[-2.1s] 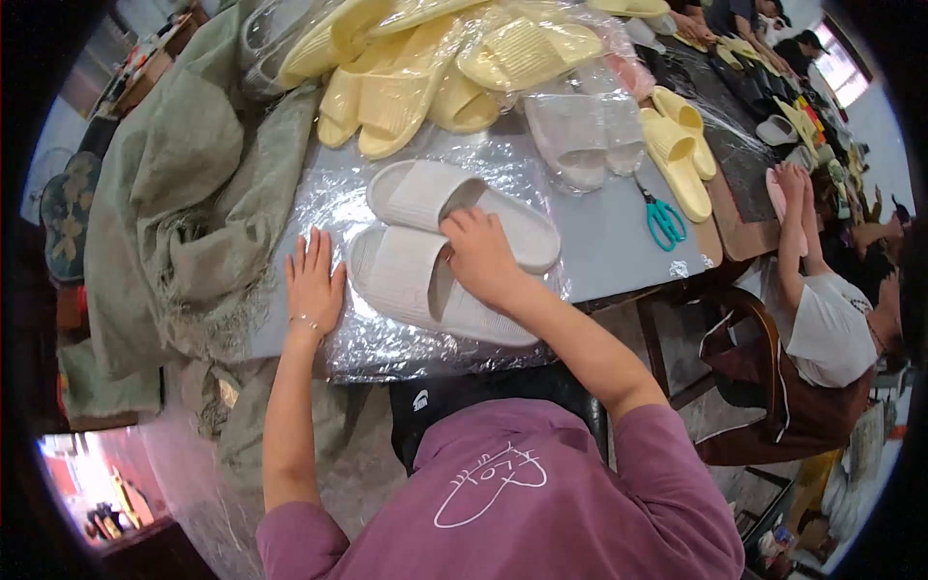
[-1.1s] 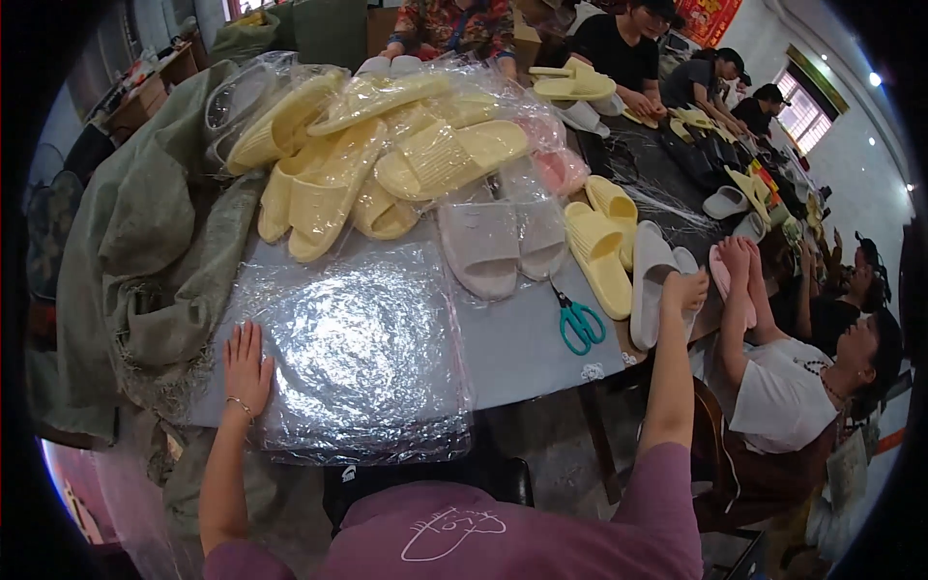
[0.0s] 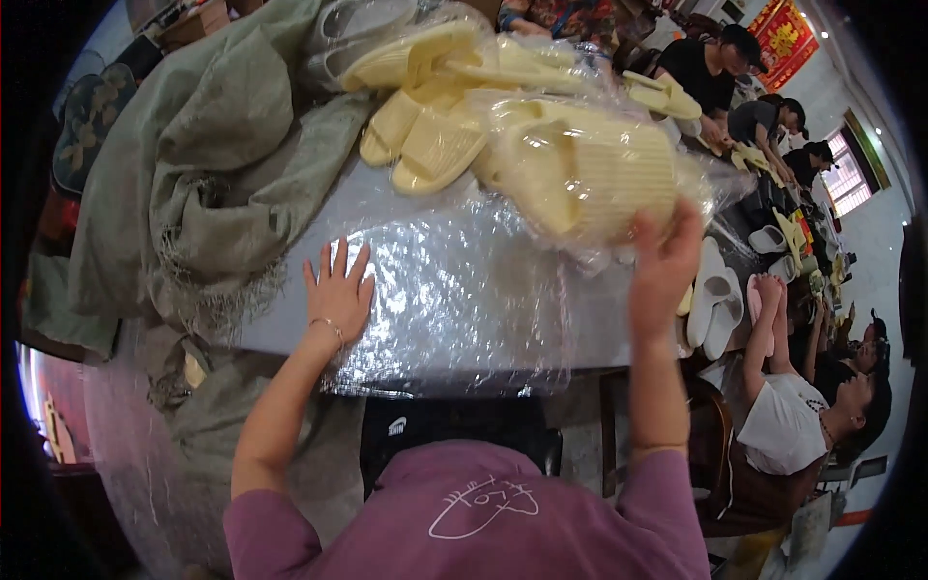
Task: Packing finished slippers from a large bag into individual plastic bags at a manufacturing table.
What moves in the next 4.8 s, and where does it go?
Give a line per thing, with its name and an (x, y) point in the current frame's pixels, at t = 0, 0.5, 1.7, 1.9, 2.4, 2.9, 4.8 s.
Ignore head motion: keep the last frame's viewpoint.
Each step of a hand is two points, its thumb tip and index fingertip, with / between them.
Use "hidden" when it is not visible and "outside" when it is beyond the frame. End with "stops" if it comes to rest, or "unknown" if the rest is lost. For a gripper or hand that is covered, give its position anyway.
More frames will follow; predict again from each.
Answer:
yellow slipper pair: (587, 167) (460, 292) (502, 304) (605, 326) (423, 293) (519, 307) (450, 301)
clear plastic bag: (594, 171) (465, 294) (468, 293) (438, 283) (463, 272) (430, 291) (441, 293)
left hand: (369, 284)/(364, 250) (350, 268)/(356, 267) (324, 248)/(318, 258) (310, 244)/(305, 252) (315, 253)/(313, 248) (349, 285)/(339, 256) (348, 316)/(346, 275)
right hand: (639, 211)/(660, 193) (605, 292)/(613, 287) (505, 311)/(510, 297) (607, 328)/(614, 320) (417, 293)/(432, 280) (524, 305)/(538, 296) (531, 290)/(535, 273)

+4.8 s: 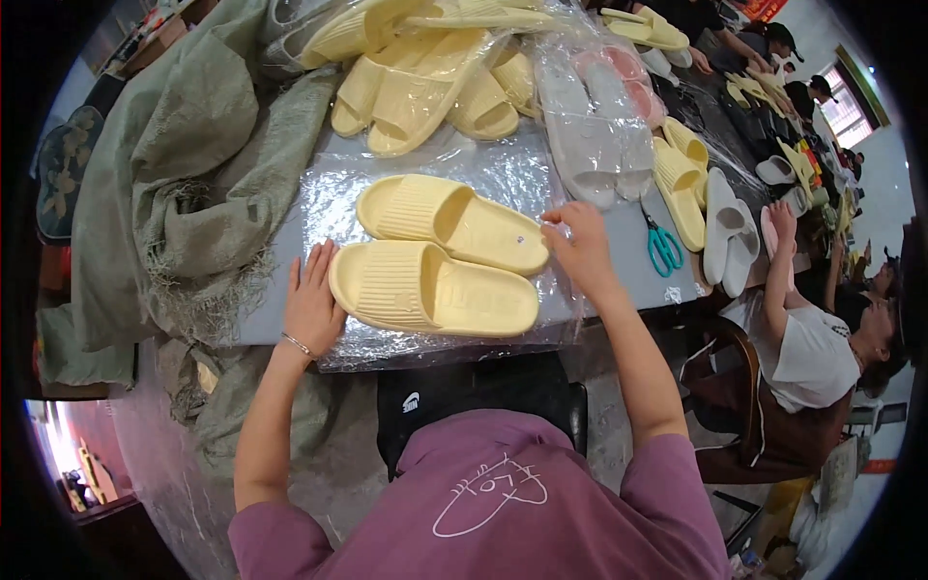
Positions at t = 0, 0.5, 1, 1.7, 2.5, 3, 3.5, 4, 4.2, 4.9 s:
yellow slipper pair: (441, 255) (441, 255) (441, 255) (441, 255) (441, 255) (448, 257) (693, 188) (726, 183) stops
light gray slipper pair: (597, 135) (597, 135) (597, 135) (597, 135) (597, 135) (597, 135) (597, 135) (597, 135) (598, 129) (558, 144)
clear plastic bag: (597, 130) (597, 130) (597, 130) (597, 130) (597, 130) (597, 130) (597, 130) (597, 130) (599, 126) (560, 158)
left hand: (343, 291)/(336, 249) (331, 257)/(359, 218) (436, 252)/(443, 206) (438, 254)/(444, 207) (420, 244)/(432, 204) (329, 279)/(324, 241) (327, 290)/(321, 252) (331, 295)/(323, 256) (332, 292)/(323, 254) (343, 284)/(332, 247)
right hand: (531, 236)/(533, 217) (525, 242)/(526, 236) (531, 240)/(535, 239) (529, 243)/(532, 239) (675, 298)/(677, 299) (461, 263)/(474, 227) (712, 198)/(714, 186) (721, 155)/(736, 144) (614, 143)/(620, 117) (601, 73)/(605, 85)

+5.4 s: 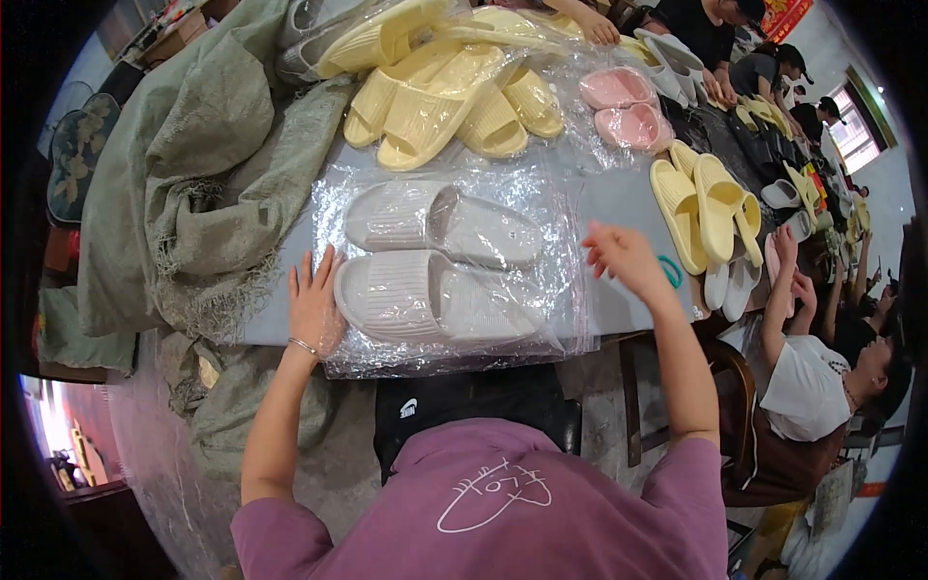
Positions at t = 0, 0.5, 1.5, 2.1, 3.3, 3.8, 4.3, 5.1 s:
light gray slipper pair: (439, 261) (437, 265) (450, 260) (539, 253) (455, 272) stops
clear plastic bag: (457, 264) (451, 264) (394, 305) (421, 262) (443, 268) stops
left hand: (337, 297)/(337, 258) (334, 283)/(333, 285) (363, 303)/(360, 269) (372, 279)/(362, 237) (341, 305)/(336, 266) (445, 257)/(430, 203) unknown
right hand: (590, 228)/(584, 242) (503, 272)/(479, 239) (516, 266)/(519, 240) (548, 249)/(559, 234) (523, 252)/(521, 225) (530, 245)/(532, 240) (527, 248)/(529, 243) (525, 249)/(528, 246)

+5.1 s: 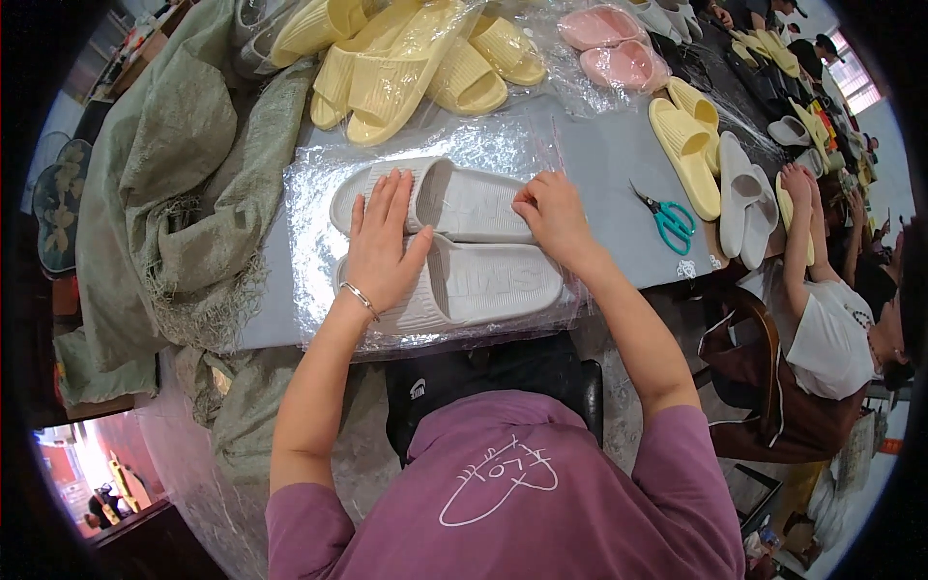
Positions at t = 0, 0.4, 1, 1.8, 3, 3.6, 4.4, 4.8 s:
light gray slipper pair: (447, 244) (447, 244) (447, 244) (532, 242) (746, 160) stops
clear plastic bag: (435, 239) (435, 239) (435, 239) (435, 239) (465, 217) (467, 216) (472, 141) (453, 141)
left hand: (425, 233)/(407, 176) (425, 234)/(410, 178) (402, 229)/(389, 178) (319, 282)/(312, 246) (330, 280)/(293, 234) (344, 232)/(340, 215) (233, 203)/(255, 201) (280, 218)/(293, 202)
right hand: (519, 209)/(522, 206) (524, 213)/(528, 209) (678, 264)/(681, 263) (535, 242)/(531, 226) (531, 236)/(557, 197) (530, 214)/(556, 192) (574, 201)/(584, 168) (564, 216)/(594, 166)

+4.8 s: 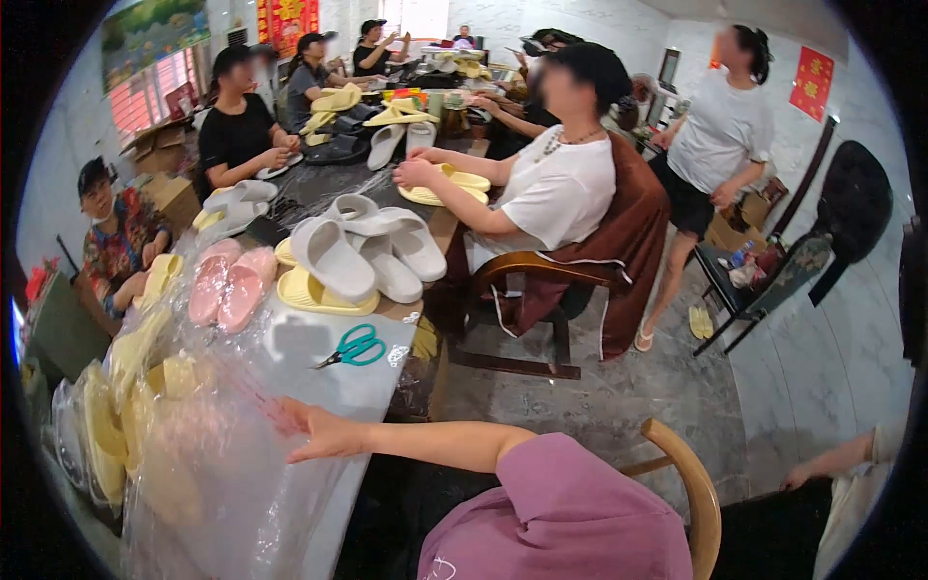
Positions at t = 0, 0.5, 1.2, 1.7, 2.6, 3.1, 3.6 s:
clear plastic bag: (218, 471) (213, 483) (293, 500) (270, 493) (285, 495) (285, 481) (277, 495)
left hand: outside/(208, 579) outside outside (231, 577)/(208, 572) (246, 552)/(219, 537) (242, 541)/(209, 527) (288, 564)/(253, 544)
right hand: (283, 453)/(262, 409) (293, 465)/(277, 440) (312, 451)/(307, 429) (292, 436)/(278, 404) (274, 430)/(275, 426) (274, 416)/(271, 411) (283, 406)/(278, 392)

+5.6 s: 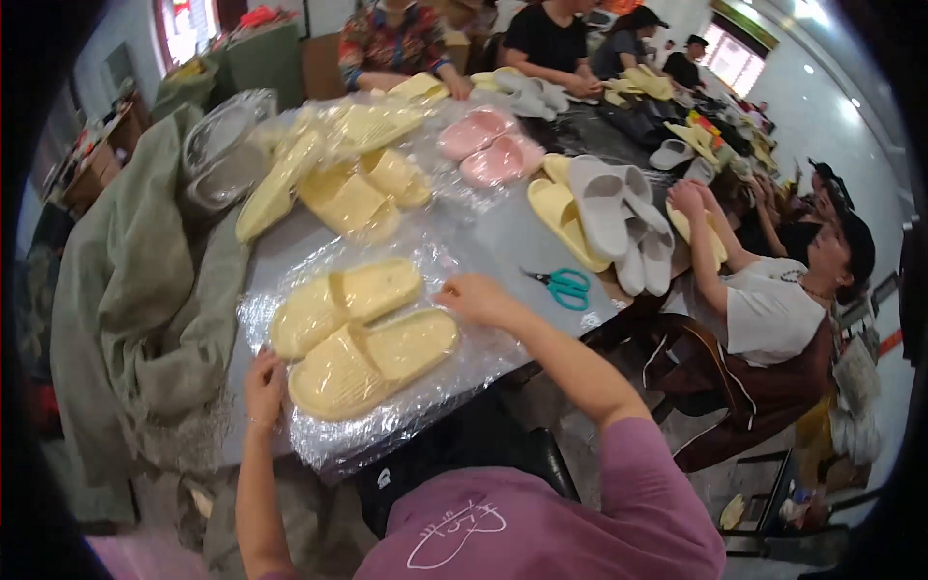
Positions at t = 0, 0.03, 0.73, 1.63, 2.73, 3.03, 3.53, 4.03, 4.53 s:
yellow slipper pair: (362, 336) (360, 337) (367, 334) (494, 271) (440, 295) (453, 296) (373, 332) (388, 332) (386, 338)
clear plastic bag: (371, 333) (369, 335) (376, 328) (385, 324) (341, 335) (371, 331) (369, 323) stops
left hand: (281, 367)/(283, 358) (272, 371)/(277, 364) (277, 359)/(281, 366) (272, 355)/(272, 358) (318, 348)/(295, 313) (313, 334)/(293, 301) (337, 442)/(317, 385) (377, 355)/(348, 288) (419, 333)/(408, 301)
right hand: (442, 294)/(455, 294) (426, 298)/(443, 299) (439, 277)/(420, 277) (508, 269)/(509, 259) (460, 285)/(448, 268) (471, 284)/(466, 271) (388, 329)/(377, 313) (458, 295)/(456, 287) (457, 295)/(460, 292)

